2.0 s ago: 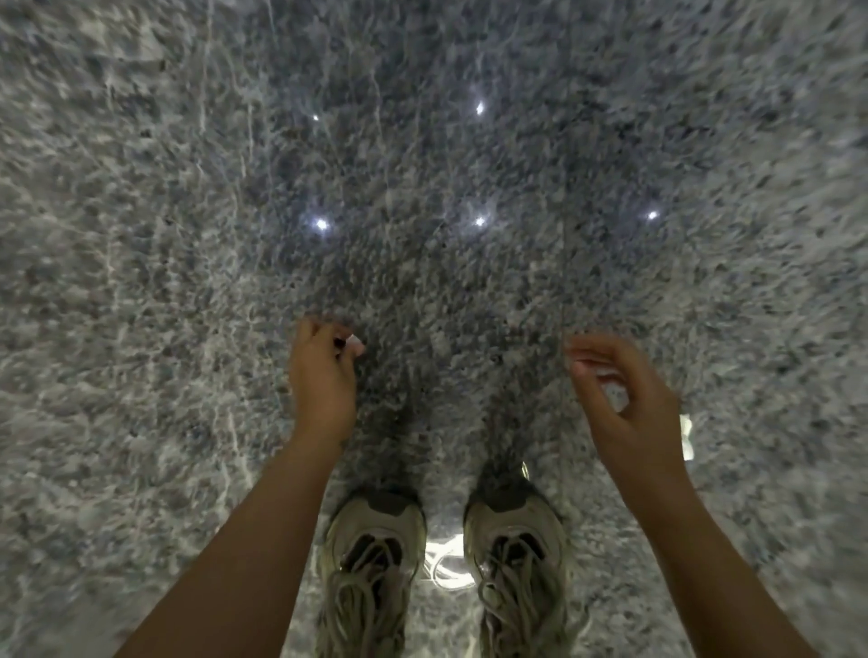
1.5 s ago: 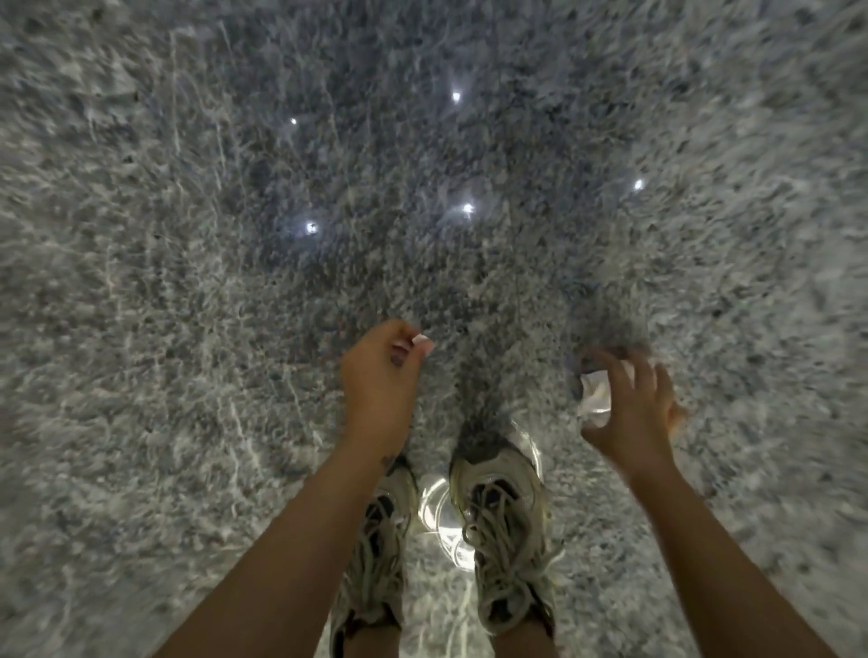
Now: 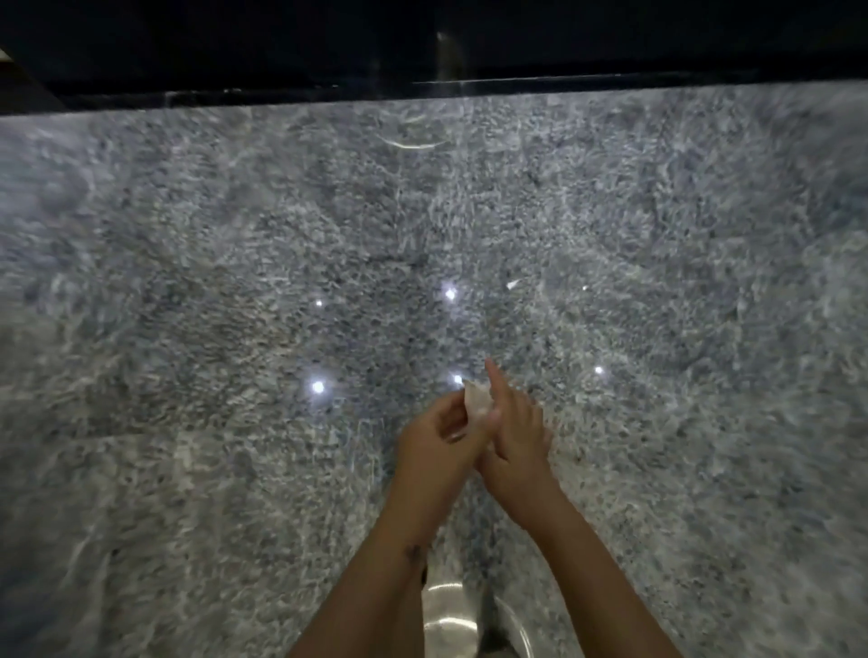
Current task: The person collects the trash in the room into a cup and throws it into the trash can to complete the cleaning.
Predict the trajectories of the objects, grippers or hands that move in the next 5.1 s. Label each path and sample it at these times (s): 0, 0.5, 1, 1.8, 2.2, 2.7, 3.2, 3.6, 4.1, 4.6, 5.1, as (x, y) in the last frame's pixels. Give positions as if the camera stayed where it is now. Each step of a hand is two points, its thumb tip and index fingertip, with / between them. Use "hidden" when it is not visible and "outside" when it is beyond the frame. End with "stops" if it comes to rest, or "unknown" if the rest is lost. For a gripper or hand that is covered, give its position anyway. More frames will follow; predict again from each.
crushed white paper cup: (477, 402) (423, 174) (481, 185) (490, 239) (490, 239) (608, 141) outside hidden hidden hidden hidden
tiny white paper sliver: (513, 284) (513, 284) (513, 284) (508, 282) (506, 278) (632, 172) outside hidden hidden hidden hidden
left hand: (491, 407)/(493, 390) (435, 198)/(442, 198) (486, 199)/(486, 191) (493, 246)/(494, 242) (493, 246)/(493, 243) (613, 154)/(611, 151) outside unknown
right hand: (475, 424)/(490, 359) (429, 241)/(442, 179) (505, 240)/(521, 234) (502, 284)/(515, 283) (506, 281)/(507, 279) (630, 173)/(631, 173) outside unknown

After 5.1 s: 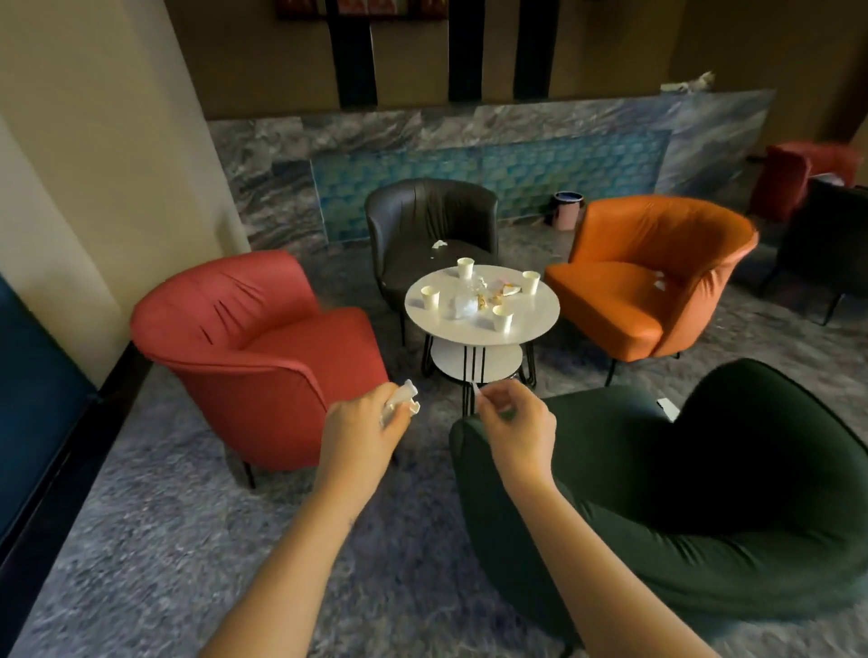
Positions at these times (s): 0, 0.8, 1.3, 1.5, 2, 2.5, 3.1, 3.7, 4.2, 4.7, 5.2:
crushed white paper cup: (401, 400) (420, 247) (472, 278) (484, 291) (497, 285) (499, 308) stops
tiny white paper sliver: (476, 389) (460, 263) hidden hidden hidden hidden hidden hidden hidden hidden hidden
translucent white plastic bag: (464, 307) (464, 307) (464, 307) (464, 307) (464, 307) (464, 307) (464, 307) (464, 307) (466, 298) (477, 291) (475, 292)
twisted brown napkin: (481, 301) (481, 301) (481, 301) (481, 301) (481, 301) (481, 301) (481, 301) (481, 301) (484, 301) (490, 299) (483, 278)
small crumpled brown napkin: hidden (495, 299) (495, 299) (495, 299) (495, 299) (495, 299) (495, 299) (495, 299) (495, 299) (492, 300) (483, 278)
left hand: (400, 401)/(393, 413) (421, 250)/(424, 248) (475, 280)/(470, 280) (487, 290)/(488, 292) (502, 283)/(503, 282) (502, 308)/(502, 306) (499, 308)/(501, 307) (466, 289)/(471, 281) (461, 303)/(466, 302) (474, 294)/(473, 289) (471, 293)/(475, 289)
right hand: (477, 394)/(478, 396) (460, 266)/(458, 265) (504, 290)/(502, 290) (503, 306)/(504, 305) (492, 303)/(512, 305) (495, 305)/(514, 307) (491, 312)/(513, 305) (479, 281)/(491, 271) (483, 303)/(483, 299) (487, 300)/(487, 299) (482, 279)/(484, 278)

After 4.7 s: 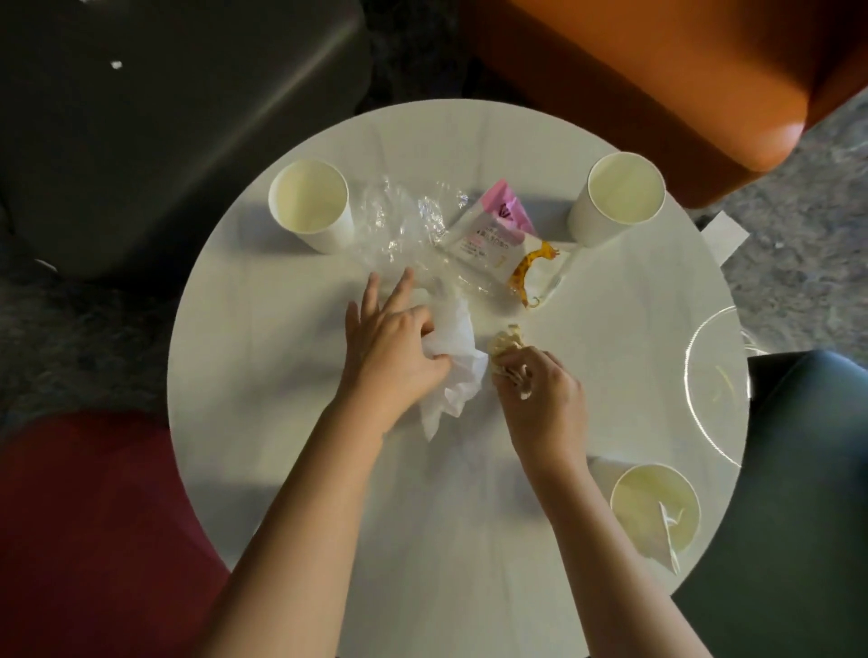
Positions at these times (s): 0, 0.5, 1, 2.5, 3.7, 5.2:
crushed white paper cup: (660, 532) (660, 532) (660, 532) (660, 532) hidden (646, 543)
translucent white plastic bag: (450, 355) (448, 361) (432, 394) (481, 534) (669, 541) hidden
clear crinkled plastic wrap: (404, 228) (410, 271) (437, 319) (493, 483) (696, 504) hidden
twisted brown napkin: (513, 364) (433, 264) (448, 343) (477, 494) (703, 516) hidden
small crumpled brown napkin: (507, 341) (426, 246) hidden hidden hidden hidden
left hand: (439, 356)/(429, 343) (425, 357)/(429, 324) (418, 380)/(421, 296) (463, 474)/(444, 444) (673, 504)/(672, 494) (635, 484)/(634, 474)
right hand: (504, 375)/(500, 365) (440, 278)/(439, 263) (436, 388)/(436, 358) (445, 557)/(467, 496) (699, 507)/(706, 494) (643, 496)/(670, 490)

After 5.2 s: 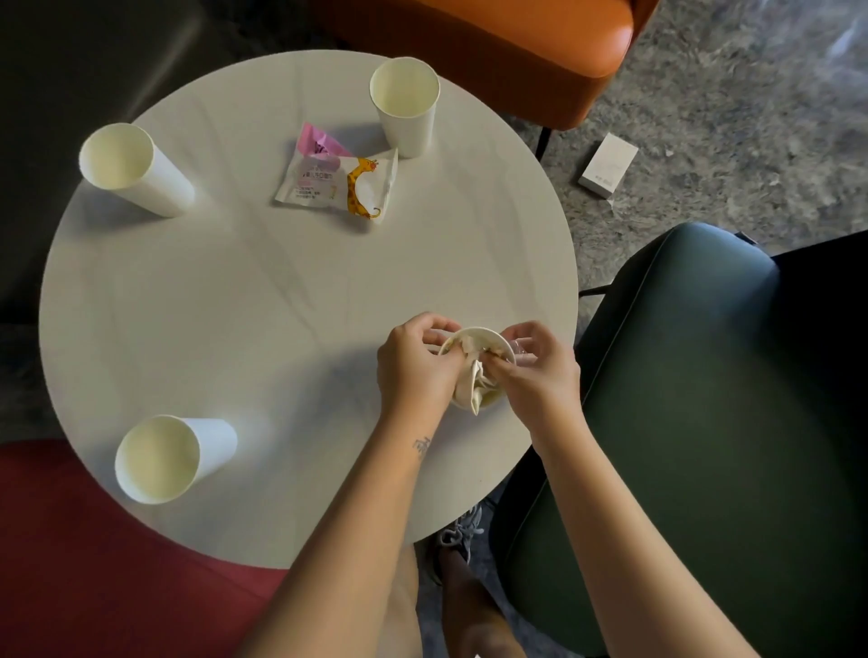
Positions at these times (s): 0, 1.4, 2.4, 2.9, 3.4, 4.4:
crushed white paper cup: (476, 384) (97, 456) (75, 118) (145, 105) (285, 93) (390, 48)
white paper cup: (477, 366) (87, 444) (75, 116) (143, 102) (279, 89) (377, 52)
white paper cup: (171, 457) (167, 470) (36, 150) hidden hidden hidden
white paper cup: (134, 168) (134, 168) (134, 168) (191, 155) (257, 139) hidden
white paper cup: (406, 103) (406, 103) (406, 103) (406, 103) (406, 103) (372, 108)
left hand: (467, 342)/(462, 332) (220, 470)/(128, 433) (162, 222)/(46, 176) unknown
right hand: (481, 353)/(497, 338) (59, 511)/(43, 379) (43, 172)/(36, 41) (111, 144)/(126, 41) (241, 128)/(265, 32) (357, 97)/(349, 12)

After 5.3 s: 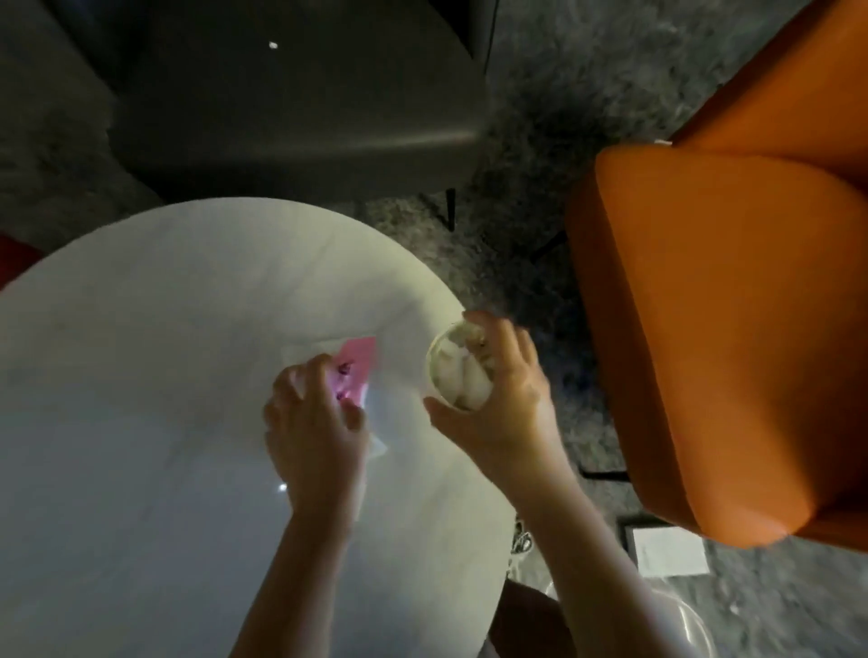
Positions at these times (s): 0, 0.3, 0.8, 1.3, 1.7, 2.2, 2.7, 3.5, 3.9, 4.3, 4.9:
white paper cup: (461, 366) (417, 395) (436, 391) stops
pink and white snack wrapper: (346, 380) (321, 372) stops
left hand: (345, 405)/(326, 371) (351, 358)/(300, 329) (414, 273)/(390, 214) outside outside outside outside outside unknown
right hand: (426, 407)/(458, 321) (413, 436)/(403, 338) (517, 347)/(528, 279) outside outside outside outside outside outside outside outside

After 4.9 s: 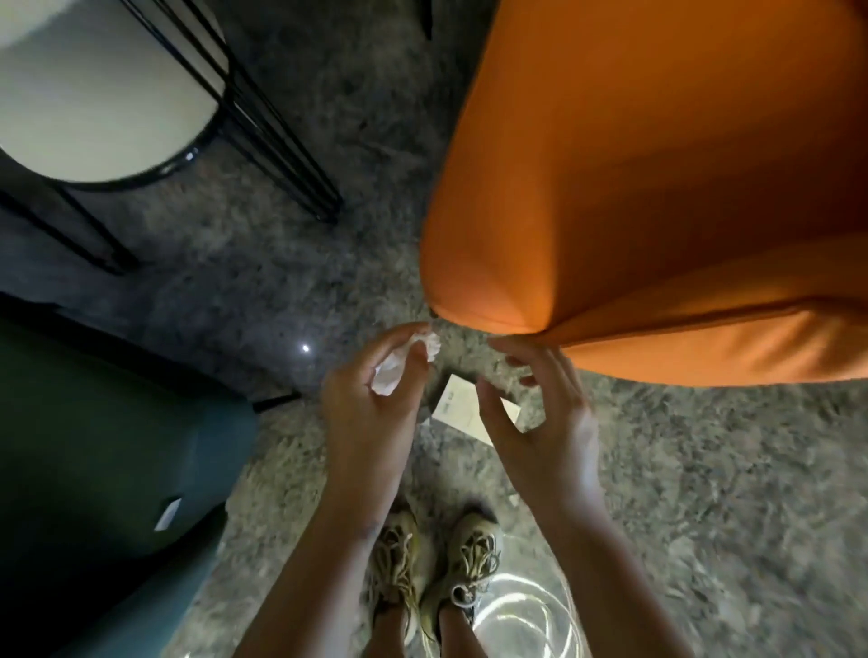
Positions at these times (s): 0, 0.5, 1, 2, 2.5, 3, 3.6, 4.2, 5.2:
crumpled white tissue: (404, 361) (394, 407) (381, 403) hidden outside hidden hidden hidden hidden
crumpled white tissue: (410, 357) (396, 406) (383, 400) hidden outside hidden hidden hidden hidden
small white cardboard box: (471, 408) (470, 410) (460, 401) hidden outside outside outside outside hidden
left hand: (423, 341)/(439, 325) (401, 398)/(405, 393) (387, 391)/(393, 386) unknown
right hand: (484, 380)/(489, 342) (441, 440)/(455, 389) (437, 430)/(454, 369) unknown

